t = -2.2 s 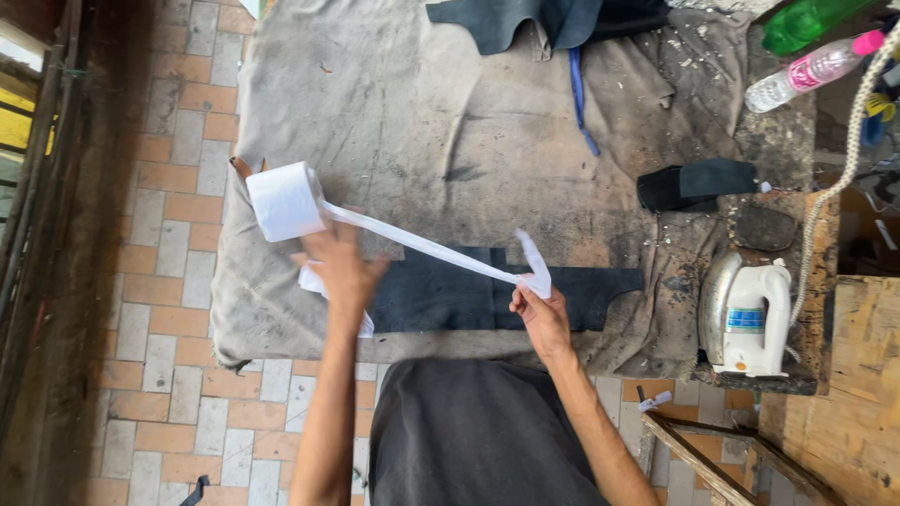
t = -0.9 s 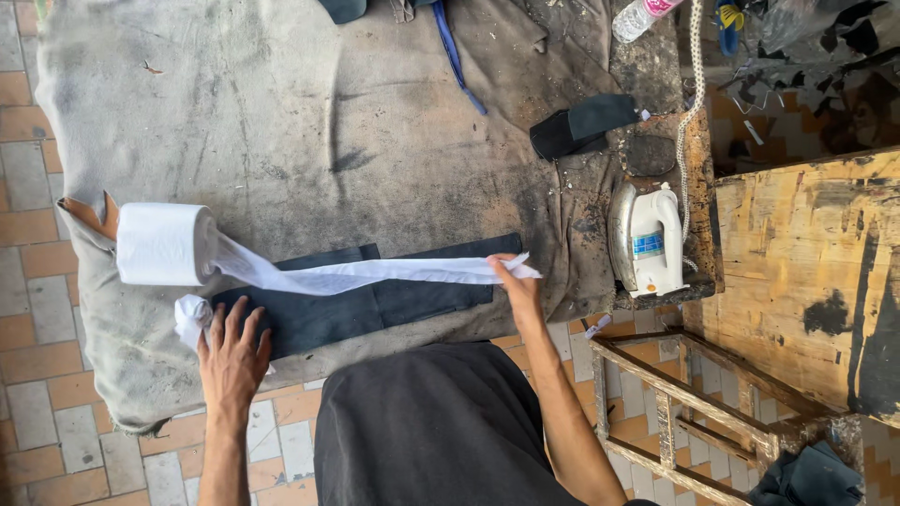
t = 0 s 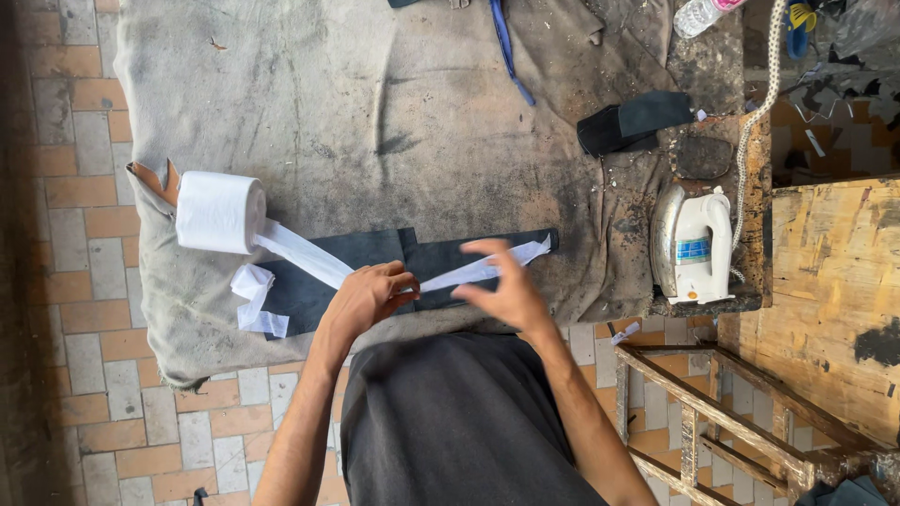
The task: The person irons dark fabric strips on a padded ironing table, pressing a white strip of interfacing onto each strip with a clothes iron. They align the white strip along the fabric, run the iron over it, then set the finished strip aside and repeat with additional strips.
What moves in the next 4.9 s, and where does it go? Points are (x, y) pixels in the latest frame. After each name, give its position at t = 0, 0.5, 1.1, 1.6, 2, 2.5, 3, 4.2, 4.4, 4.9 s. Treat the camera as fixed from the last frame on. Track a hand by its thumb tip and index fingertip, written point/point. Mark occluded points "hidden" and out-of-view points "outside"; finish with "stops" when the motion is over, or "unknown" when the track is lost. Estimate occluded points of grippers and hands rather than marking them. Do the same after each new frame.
white interfacing strip on a roll: (429, 284) (418, 298) (406, 308) (421, 281) (410, 255) (409, 254) (405, 269) (418, 257) stops
left hand: (411, 294)/(412, 289) (367, 287)/(355, 283) (383, 292)/(375, 287) (360, 279)/(340, 274) (354, 268)/(344, 252) (343, 257)/(335, 242) (334, 265)/(325, 250) (364, 249)/(338, 239) (362, 243)/(338, 241) (359, 238)/(338, 241)
right hand: (462, 290)/(471, 254) (493, 289)/(491, 287) (438, 307)/(438, 295) (526, 263)/(521, 254) (484, 248)/(497, 226) (498, 248)/(507, 230) (488, 281)/(496, 273) (507, 242)/(514, 233) (513, 234)/(524, 243) (512, 227)/(533, 238)

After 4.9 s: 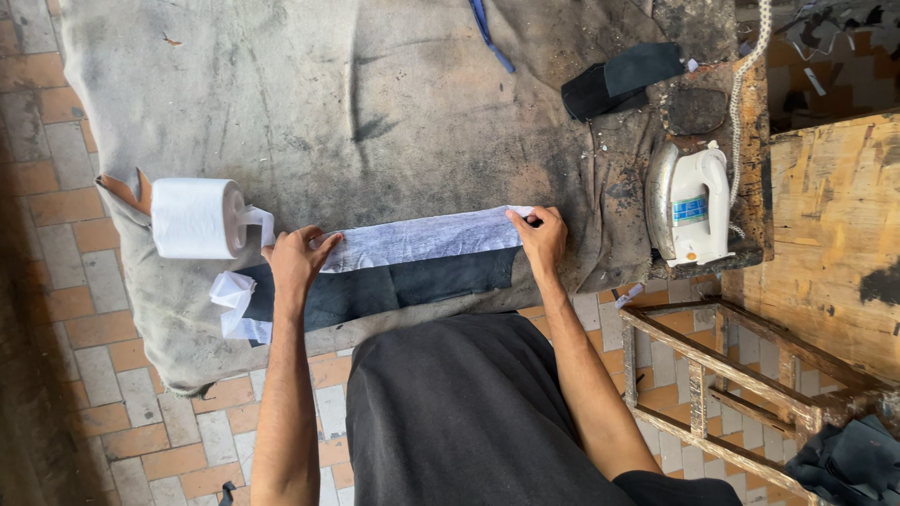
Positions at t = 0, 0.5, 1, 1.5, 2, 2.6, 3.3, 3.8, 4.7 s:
left hand: (347, 230)/(326, 234) (351, 232)/(327, 236) (355, 236)/(328, 239) (353, 236)/(329, 234) (334, 243)/(307, 240) (335, 244)/(310, 241) (339, 240)/(317, 239) stops
right hand: (501, 203)/(525, 213) (501, 201)/(525, 200) (552, 192)/(559, 181) (511, 224)/(530, 210) (495, 226)/(515, 216) (496, 216)/(514, 209) (511, 199)/(516, 194) (512, 200)/(519, 195) (523, 233)/(518, 228)

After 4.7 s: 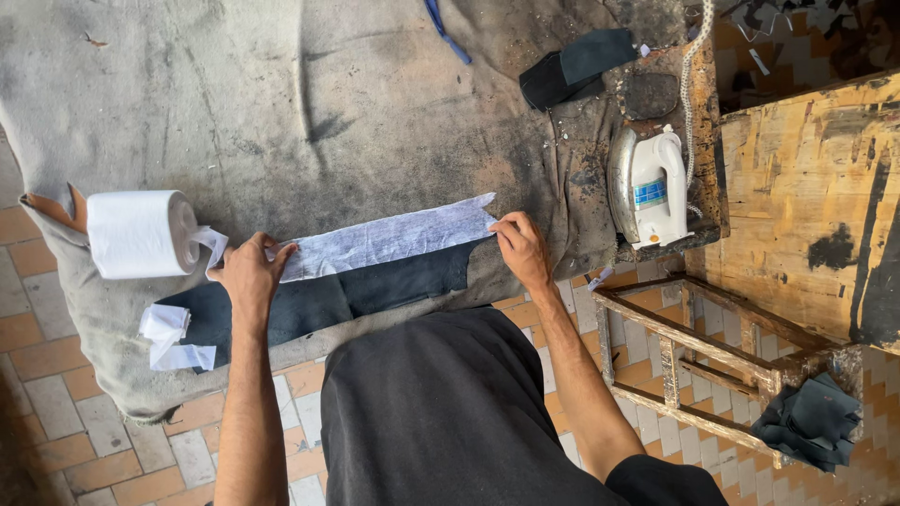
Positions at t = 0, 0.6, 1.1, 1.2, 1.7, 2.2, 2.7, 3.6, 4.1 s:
white interfacing strip on a roll: (377, 240) (377, 243) (387, 240) (390, 240) (384, 234) (330, 192) (314, 176) (318, 178) (330, 187)
long dark fabric strip: (345, 287) (345, 287) (345, 287) (345, 287) (345, 287) (360, 275) (435, 219) (451, 183) (436, 178)
left hand: (301, 241)/(277, 241) (303, 244)/(278, 242) (308, 236)/(280, 236) (306, 236)/(280, 237) (312, 231)/(295, 225) (248, 215)/(231, 213) (223, 227)/(211, 226) (251, 238)/(240, 231) (305, 272)/(300, 262)
right hand: (492, 226)/(487, 221) (498, 227)/(492, 221) (461, 239)/(457, 227) (457, 238)/(455, 224) (475, 218)/(488, 201) (440, 270)/(442, 220) (417, 224)/(458, 171) (441, 189)/(447, 133) (405, 241)/(418, 181)

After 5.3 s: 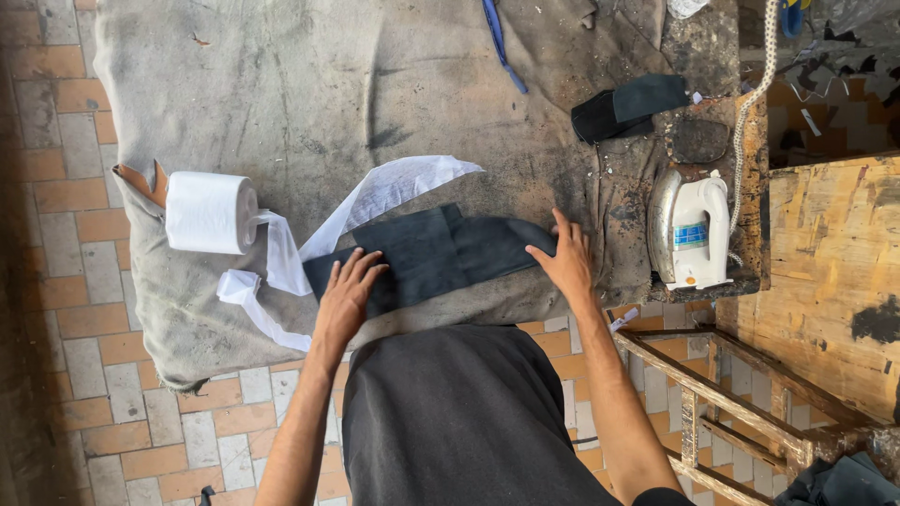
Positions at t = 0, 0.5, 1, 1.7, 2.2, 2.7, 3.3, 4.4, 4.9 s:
white interfacing strip on a roll: (368, 197) (368, 197) (368, 197) (368, 197) (368, 197) (368, 197) (361, 199) (429, 286) (452, 279)
long dark fabric strip: (429, 253) (433, 258) (441, 260) (452, 227) (458, 202) (461, 211) (466, 182) stops
left hand: (353, 291)/(384, 264) (339, 294)/(372, 266) (375, 294)/(390, 256) (398, 272)/(388, 245) (454, 285)/(442, 259) (470, 311)/(473, 291) (360, 242)/(352, 213) (421, 275)/(409, 268) (440, 276)/(441, 234)
right hand: (522, 247)/(553, 207) (555, 249)/(564, 237) (519, 239)/(522, 226) (499, 223)/(516, 165) (449, 204)/(477, 151) (452, 205)/(434, 156) (401, 185)/(383, 152) (459, 296)/(454, 287) (490, 285)/(497, 276)

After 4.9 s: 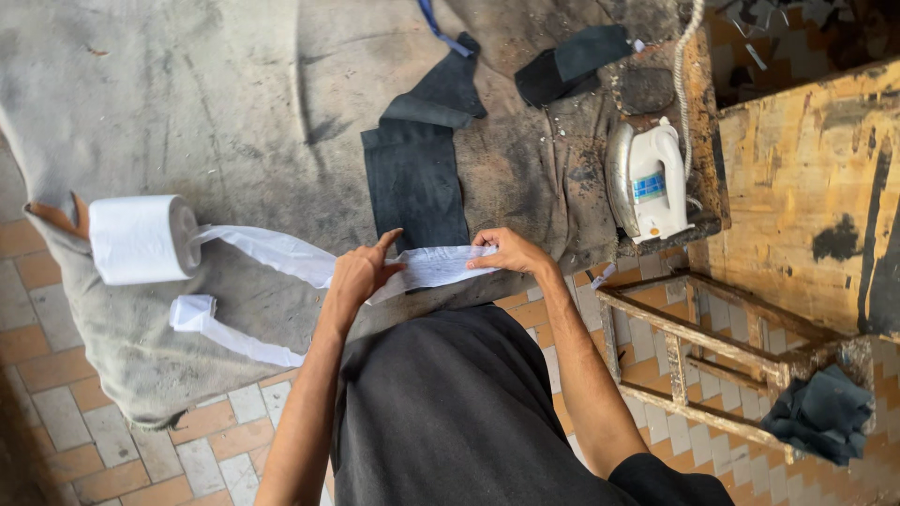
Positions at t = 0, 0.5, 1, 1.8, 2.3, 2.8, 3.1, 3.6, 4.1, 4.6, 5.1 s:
white interfacing strip on a roll: (422, 267) (410, 264) (431, 253) (432, 278) (416, 277) (407, 272) (408, 273) (408, 272) (401, 274) (388, 277) (369, 283)
white clothes iron: (648, 184) (648, 184) (648, 184) (648, 184) (648, 184) (648, 184) (648, 184) (648, 184) (649, 182) (494, 249) (445, 262)
left hand: (408, 267)/(402, 224) (404, 290)/(389, 252) (433, 287)/(418, 247) (435, 292)/(426, 285) (381, 290)/(369, 279) (367, 272)/(353, 264) (363, 273)/(348, 267) (364, 272)/(350, 263) (369, 270)/(356, 265) stops
right hand: (459, 268)/(465, 257) (459, 250)/(453, 240) (489, 227)/(485, 214) (449, 260)/(437, 261) (473, 247)/(476, 246) (470, 253)/(477, 234) (468, 254)/(478, 239) (585, 195)/(591, 186) (635, 171)/(650, 169) (496, 263)/(507, 235) (445, 289)/(461, 260)

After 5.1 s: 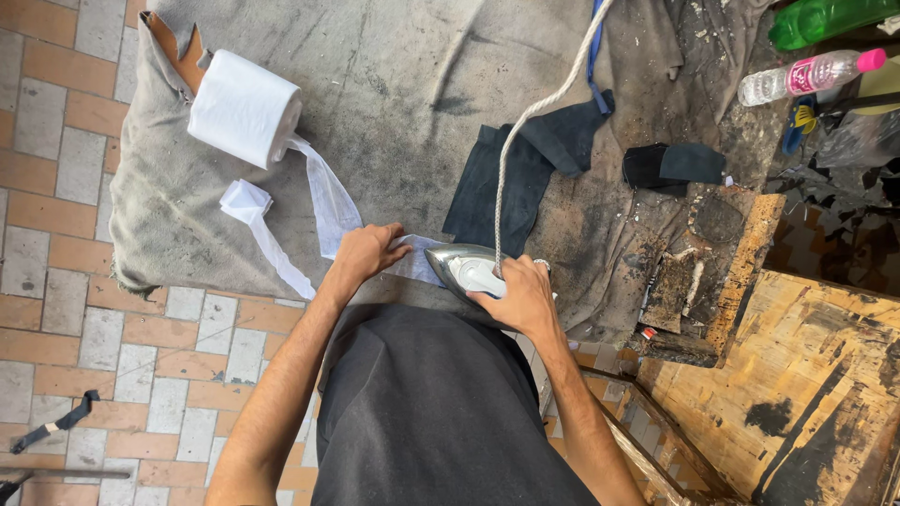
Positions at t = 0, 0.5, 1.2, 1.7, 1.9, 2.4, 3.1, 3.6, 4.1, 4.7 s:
white interfacing strip on a roll: (415, 259) (348, 237) (336, 251) stops
white clothes iron: (481, 274) (482, 275) (482, 275) (483, 276) (506, 283) (473, 283) (473, 290) (479, 290) (514, 279) (515, 283)
left hand: (412, 246)/(402, 233) (417, 258)/(413, 255) (396, 235)/(430, 215) (402, 232)/(448, 219) (399, 232)/(447, 218) (398, 240)/(443, 225) (406, 250)/(440, 232) (403, 237)/(439, 225) (406, 235)/(443, 222) (409, 251)/(438, 235)
right hand: (471, 299)/(496, 280) (460, 296)/(477, 283) (456, 292)/(478, 283) (453, 291)/(477, 281) (500, 304)/(508, 289) (448, 299)/(473, 293) (459, 311)/(475, 318) (464, 312)/(474, 299) (492, 297)/(513, 290) (499, 303)/(515, 305)

